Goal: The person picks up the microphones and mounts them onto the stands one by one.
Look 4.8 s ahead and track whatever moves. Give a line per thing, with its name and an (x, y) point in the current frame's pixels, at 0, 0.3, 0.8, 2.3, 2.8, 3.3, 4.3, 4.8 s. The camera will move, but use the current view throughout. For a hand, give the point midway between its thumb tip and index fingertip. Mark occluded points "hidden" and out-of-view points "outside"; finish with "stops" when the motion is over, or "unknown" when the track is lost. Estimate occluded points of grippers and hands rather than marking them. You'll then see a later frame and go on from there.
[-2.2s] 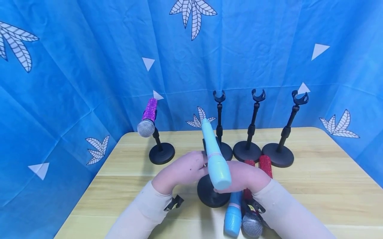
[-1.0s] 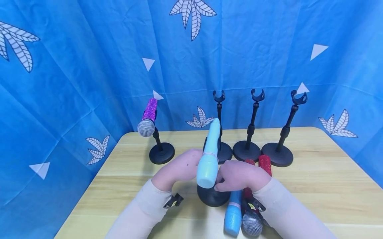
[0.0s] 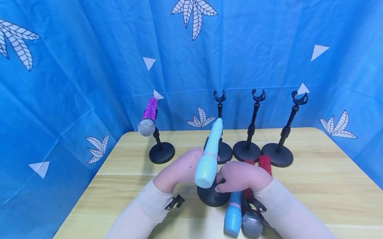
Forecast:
mint green microphone: (209, 154) (210, 155) (214, 156) (213, 156) (213, 155) (208, 153) (184, 123) (181, 117)
black microphone stand: (213, 183) (214, 185) (212, 180) (211, 183) (213, 187) (209, 185) (190, 147) (186, 138)
left hand: (214, 166) (210, 167) (210, 166) (205, 171) (204, 193) (203, 201) (186, 166) (184, 157)
right hand: (218, 192) (217, 190) (214, 185) (217, 188) (229, 200) (219, 205) (195, 172) (191, 163)

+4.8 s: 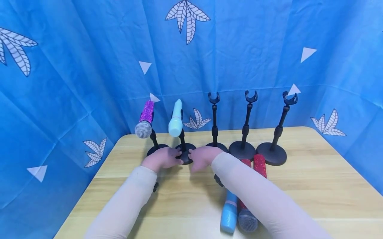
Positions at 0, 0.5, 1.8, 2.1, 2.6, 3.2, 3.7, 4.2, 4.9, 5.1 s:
blue microphone: (230, 206) (230, 206) (226, 202) (223, 196) (225, 170) (236, 131) (247, 108) (236, 113) (230, 114) (230, 111)
black microphone stand: (215, 129) (215, 129) (216, 131) (215, 131) (214, 138) (221, 156) (224, 163) stops
left hand: (180, 158) (180, 154) (214, 118) (214, 116) (212, 125) (219, 145) (223, 154) (223, 155) (224, 152) (225, 151)
right hand: (187, 164) (190, 164) (228, 190) (224, 188) (227, 168) (232, 137) (232, 114) (223, 114) (214, 123) (215, 124)

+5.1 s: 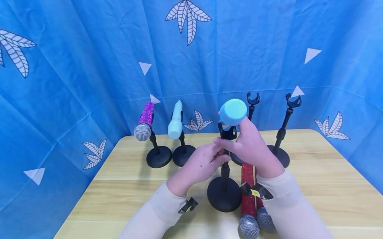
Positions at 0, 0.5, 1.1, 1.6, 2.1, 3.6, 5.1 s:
blue microphone: (232, 114) (230, 124) (229, 137) (230, 137) (230, 137) (228, 136) (222, 131)
left hand: (226, 155) (226, 156) (224, 152) (225, 154) (225, 154) (224, 152) (218, 149)
right hand: (216, 126) (216, 129) (220, 132) (216, 136) (216, 134) (222, 136) (227, 154)

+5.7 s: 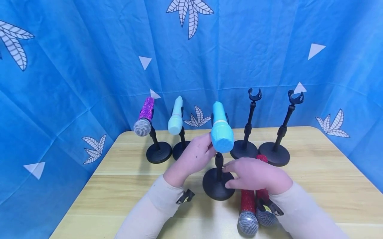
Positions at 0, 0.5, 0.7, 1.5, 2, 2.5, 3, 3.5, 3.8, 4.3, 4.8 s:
left hand: (217, 144) (218, 147) (221, 153) (223, 159) (223, 162) (223, 161) (219, 161) (221, 161) (219, 161) (221, 163) (222, 158)
right hand: (222, 180) (221, 188) (222, 188) (224, 190) (226, 191) (229, 190) (227, 189) stops

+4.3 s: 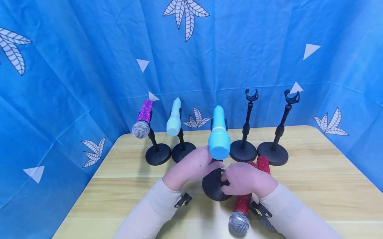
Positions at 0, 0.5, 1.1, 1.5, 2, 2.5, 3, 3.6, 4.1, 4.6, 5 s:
blue microphone: (219, 131) (220, 133) (222, 138) (220, 139) (220, 142) (223, 146) stops
black microphone stand: (218, 165) (219, 166) (218, 169) (219, 171) (219, 173) stops

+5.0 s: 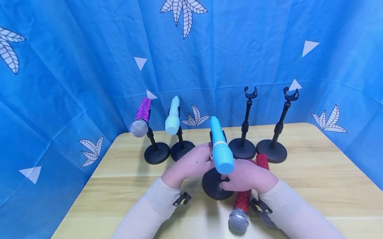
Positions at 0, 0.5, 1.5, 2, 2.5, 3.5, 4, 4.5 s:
left hand: (218, 159) (218, 160) (217, 156) (218, 161) (219, 159) (214, 161) (215, 161) (213, 172)

